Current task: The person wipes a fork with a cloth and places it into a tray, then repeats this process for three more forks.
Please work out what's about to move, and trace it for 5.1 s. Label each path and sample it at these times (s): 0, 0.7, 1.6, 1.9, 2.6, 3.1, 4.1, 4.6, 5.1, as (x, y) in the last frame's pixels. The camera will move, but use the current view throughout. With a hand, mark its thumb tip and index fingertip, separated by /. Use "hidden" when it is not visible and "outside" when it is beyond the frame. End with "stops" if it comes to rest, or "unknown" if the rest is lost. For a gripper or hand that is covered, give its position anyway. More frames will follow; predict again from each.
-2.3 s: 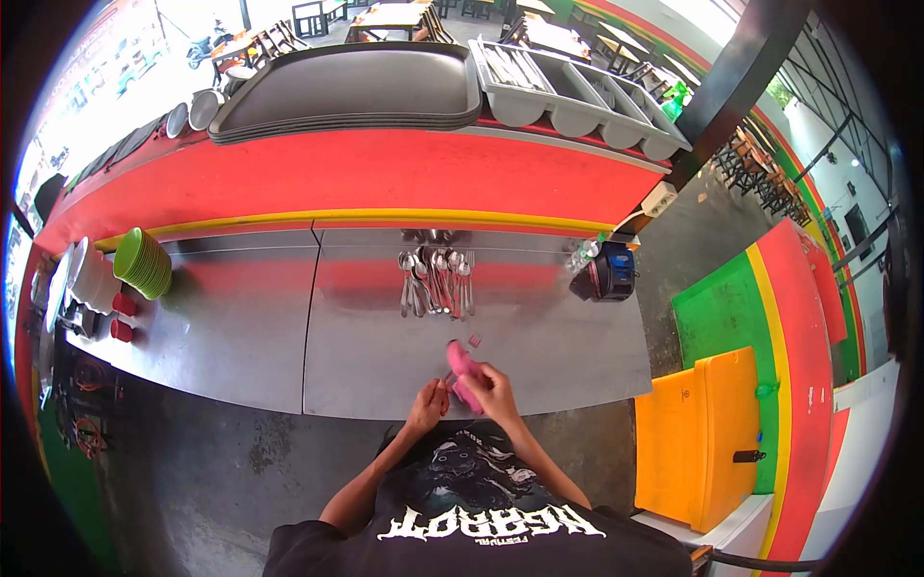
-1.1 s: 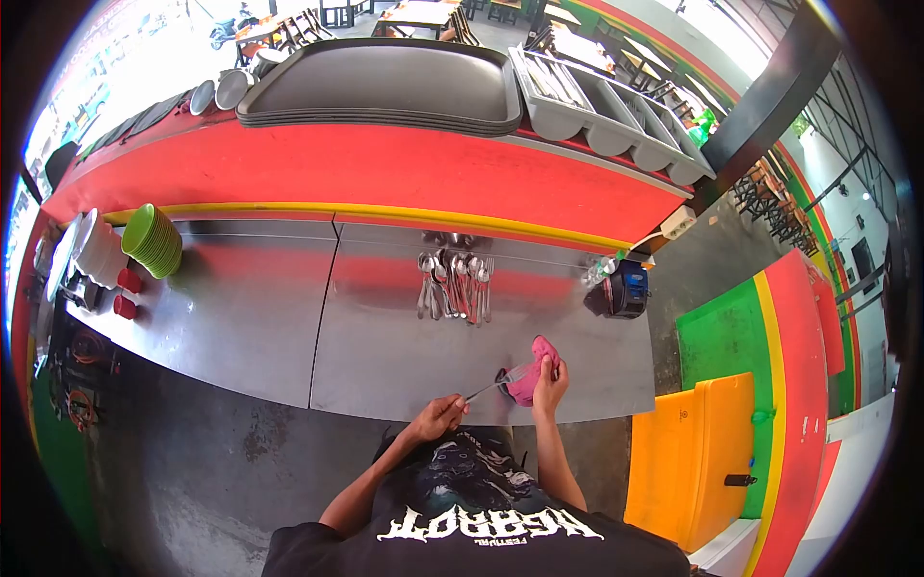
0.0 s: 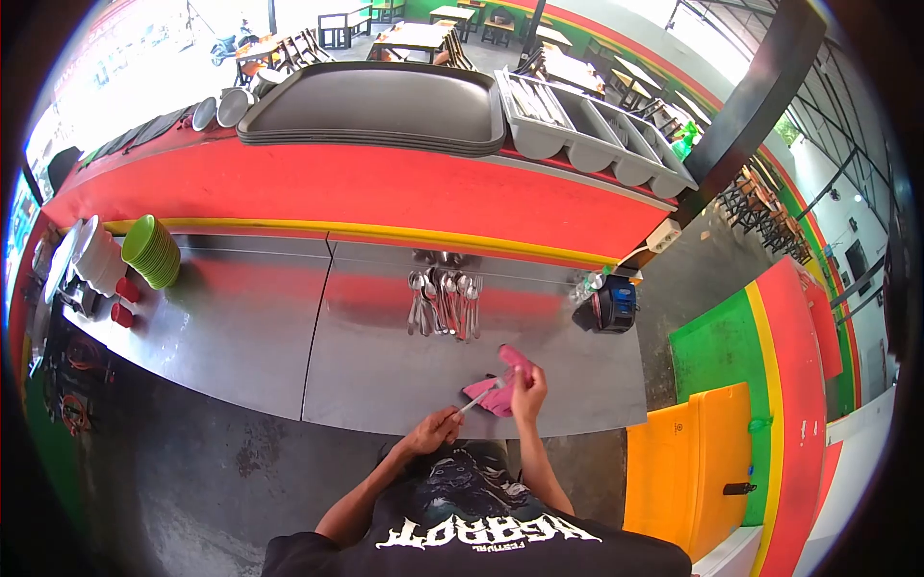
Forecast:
pink cloth with black trim: (500, 385) (455, 409) (529, 376) (485, 376) (464, 376) stops
metal fork: (478, 398) (496, 383) (486, 395) (496, 368) (526, 344) (650, 192) (643, 143) hidden hidden
left hand: (457, 415)/(459, 426) (470, 413)/(479, 409) (459, 413)/(463, 425) (470, 398)/(472, 413) (508, 385)/(510, 388) (639, 239)/(632, 248) (648, 147)/(639, 145) (616, 230)/(606, 237) (499, 395)/(500, 403)
right hand: (519, 368)/(523, 367) (469, 407)/(472, 396) (548, 365)/(552, 365) (503, 374)/(507, 365) (523, 370)/(518, 369) (648, 224)/(641, 222) (646, 138)/(648, 138) (654, 140)/(652, 135) (492, 384)/(494, 361)

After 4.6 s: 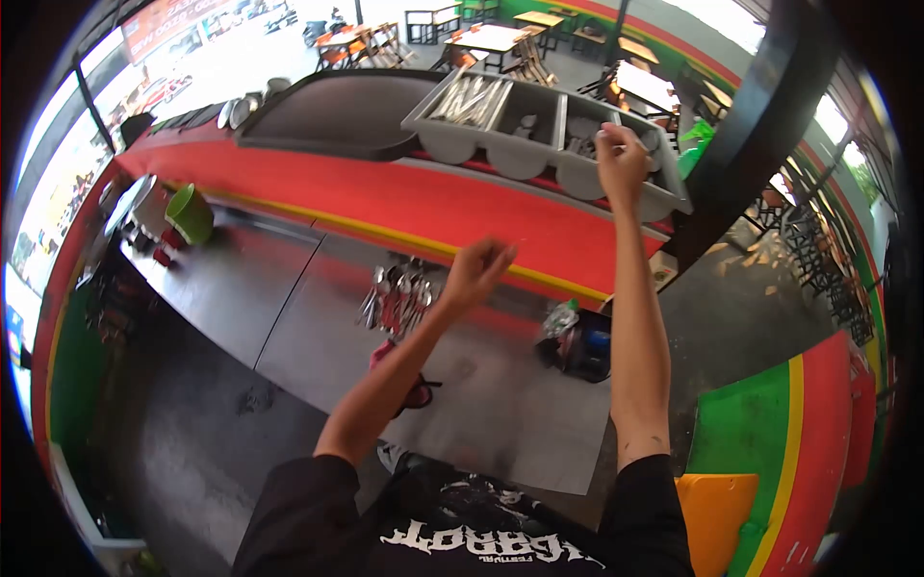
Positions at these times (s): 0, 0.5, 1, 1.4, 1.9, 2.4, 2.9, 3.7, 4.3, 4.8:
pink cloth with black trim: (406, 384) (406, 384) (410, 386) (406, 391) (403, 385) (406, 384) (381, 397) (407, 376) (443, 389) (379, 385)
metal fork: hidden hidden hidden hidden (426, 326) (397, 357) (362, 373) (359, 392) (360, 360) (367, 360)
left hand: (512, 251)/(504, 258) (385, 402)/(389, 410) (391, 359)/(389, 355) (411, 343)/(404, 336) (411, 344)/(404, 339) (380, 363)/(380, 367) (348, 391)/(351, 393) (341, 403)/(345, 405) (332, 381)/(336, 384) (342, 378)/(347, 378)
right hand: (602, 134)/(606, 128) (392, 390)/(403, 369) (383, 404)/(394, 397) (373, 401)/(387, 396) (376, 400)/(391, 392) (373, 400)/(390, 384) (349, 391)/(363, 383) (377, 376)/(386, 366) (408, 378)/(425, 382) (347, 382)/(354, 379)

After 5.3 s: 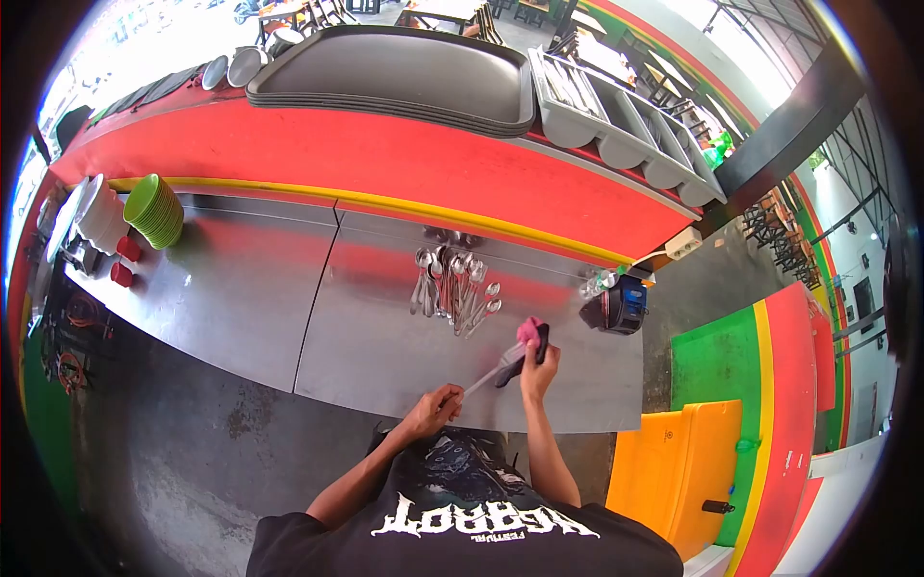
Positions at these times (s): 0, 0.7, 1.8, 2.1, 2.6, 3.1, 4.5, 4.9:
pink cloth with black trim: (525, 348) (486, 388) (461, 385) (485, 372) (529, 338) (454, 383) (516, 345) (490, 362)
metal fork: (489, 374) (504, 363) (488, 352) (479, 379) (482, 371) (463, 362) (512, 351) (500, 337)
left hand: (459, 400)/(462, 398) (470, 390)/(473, 401) (455, 389)/(460, 388) (461, 396)/(465, 401) (453, 395)/(457, 401) (453, 386)/(456, 383) (477, 375)/(480, 384) (466, 365)/(470, 376)
right hand: (530, 342)/(535, 343) (492, 380)/(488, 374) (459, 391)/(468, 374) (486, 367)/(498, 354) (532, 332)/(546, 326) (447, 392)/(457, 373) (523, 333)/(533, 334) (509, 348)/(526, 338)

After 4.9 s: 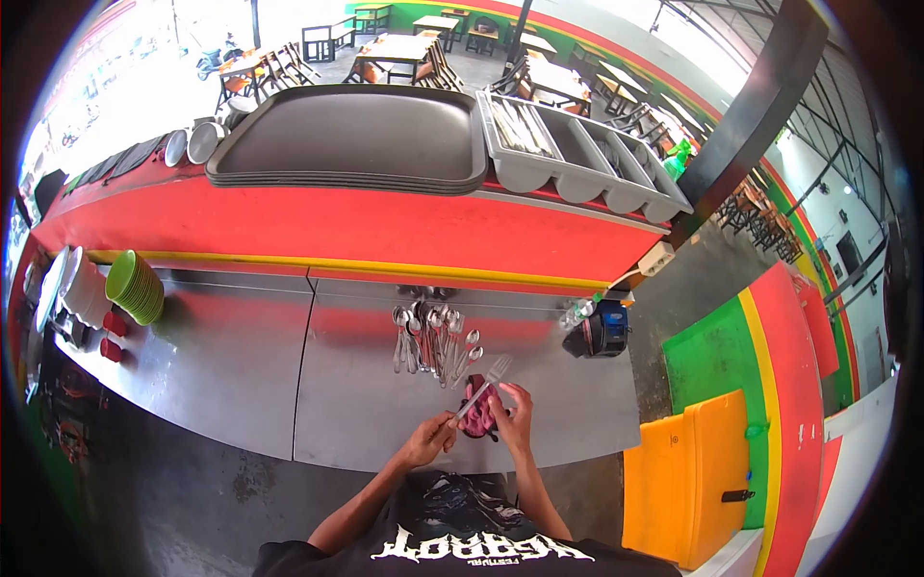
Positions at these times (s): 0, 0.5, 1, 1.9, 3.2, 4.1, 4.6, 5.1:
pink cloth with black trim: (478, 407) (478, 407) (478, 407) (478, 407) (475, 409) (476, 406) (473, 409) (459, 425)
metal fork: (482, 389) (520, 385) (574, 328) (633, 152) hidden hidden hidden hidden
metal fork: hidden hidden hidden hidden hidden (460, 363) (449, 402) (450, 400)
left hand: (453, 421)/(459, 430) (483, 428)/(489, 440) (553, 372)/(555, 365) (640, 171)/(630, 166) (463, 363)/(458, 359) (462, 371)/(456, 377) (455, 425)/(454, 432) (444, 427)/(446, 427)
right hand: (493, 397)/(509, 385) (503, 413)/(498, 408) (567, 355)/(565, 351) (633, 156)/(632, 159) (475, 426)/(475, 403) (466, 424)/(469, 406) (472, 413)/(489, 388) (463, 428)/(470, 418)

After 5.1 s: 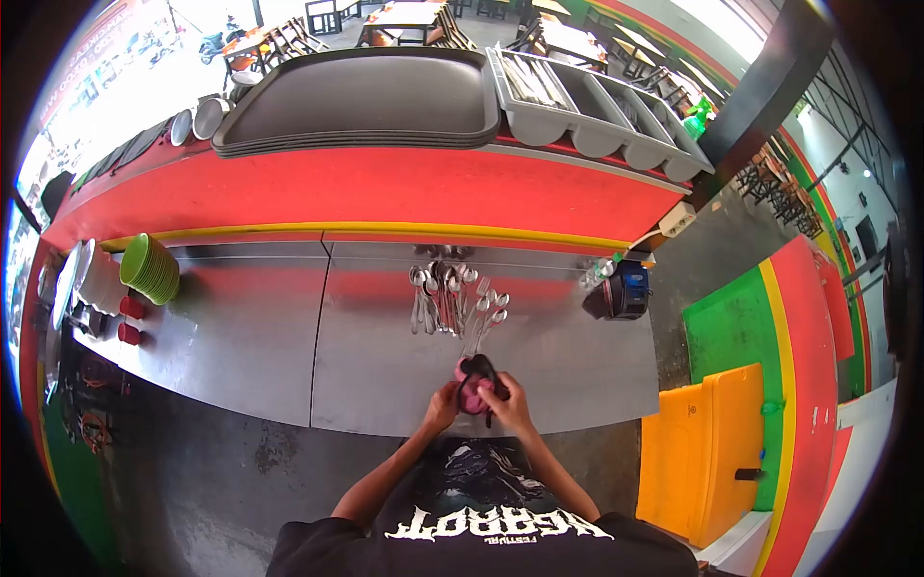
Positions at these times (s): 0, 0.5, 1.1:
pink cloth with black trim: (476, 387) (480, 378) (533, 363)
metal fork: (468, 361) (473, 365) (477, 392)
left hand: (461, 389)/(464, 388) (464, 399)/(466, 396) (464, 416)/(469, 420)
right hand: (480, 390)/(487, 380) (479, 383)/(490, 367) (546, 345)/(545, 347)

